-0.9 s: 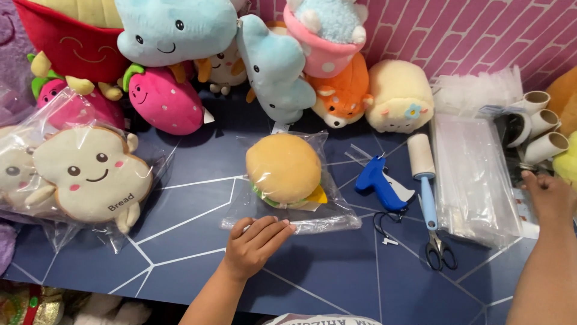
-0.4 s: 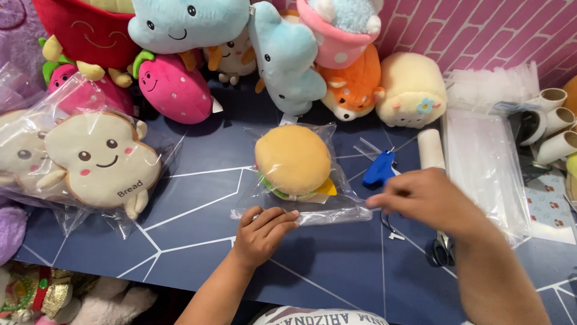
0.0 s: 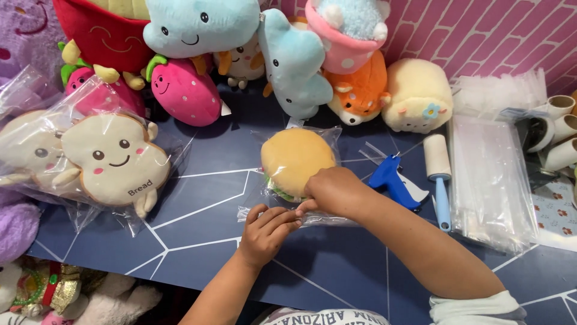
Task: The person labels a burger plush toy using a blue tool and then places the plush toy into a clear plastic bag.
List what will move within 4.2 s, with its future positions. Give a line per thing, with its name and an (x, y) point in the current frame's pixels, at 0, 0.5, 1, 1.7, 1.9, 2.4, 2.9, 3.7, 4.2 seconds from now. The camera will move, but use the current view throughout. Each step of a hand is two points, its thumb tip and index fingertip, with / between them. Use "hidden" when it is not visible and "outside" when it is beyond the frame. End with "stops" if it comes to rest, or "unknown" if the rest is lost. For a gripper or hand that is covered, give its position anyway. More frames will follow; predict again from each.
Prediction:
burger plush toy in clear plastic bag: (298, 169) (299, 167) (299, 168) (299, 167) (300, 168) (298, 165) (297, 155) (309, 197) (223, 185)
left hand: (299, 220)/(297, 225) (300, 216)/(298, 223) (297, 218)/(294, 219) (299, 214)/(303, 217) (301, 216)/(304, 218) (301, 210)/(301, 208) (252, 173)/(247, 172) (281, 230)/(270, 191) (189, 214)/(182, 199)
right hand: (299, 213)/(318, 207) (298, 216)/(318, 209) (300, 217)/(318, 203) (314, 208)/(331, 195) (321, 205)/(335, 193) (333, 211)/(330, 199) (343, 155)/(344, 154) (365, 185)/(361, 171) (254, 214)/(256, 156)

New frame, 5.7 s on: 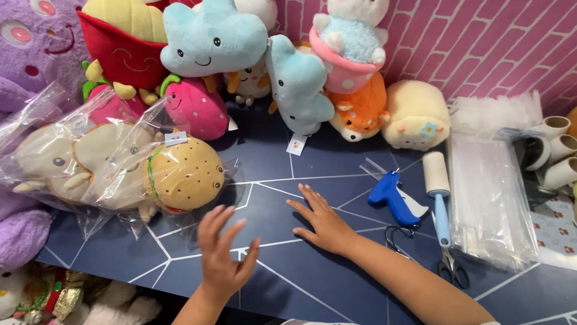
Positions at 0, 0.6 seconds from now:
left hand: (257, 239)/(243, 221) (305, 169)/(286, 150)
right hand: (294, 231)/(288, 201) (315, 227)/(316, 204)

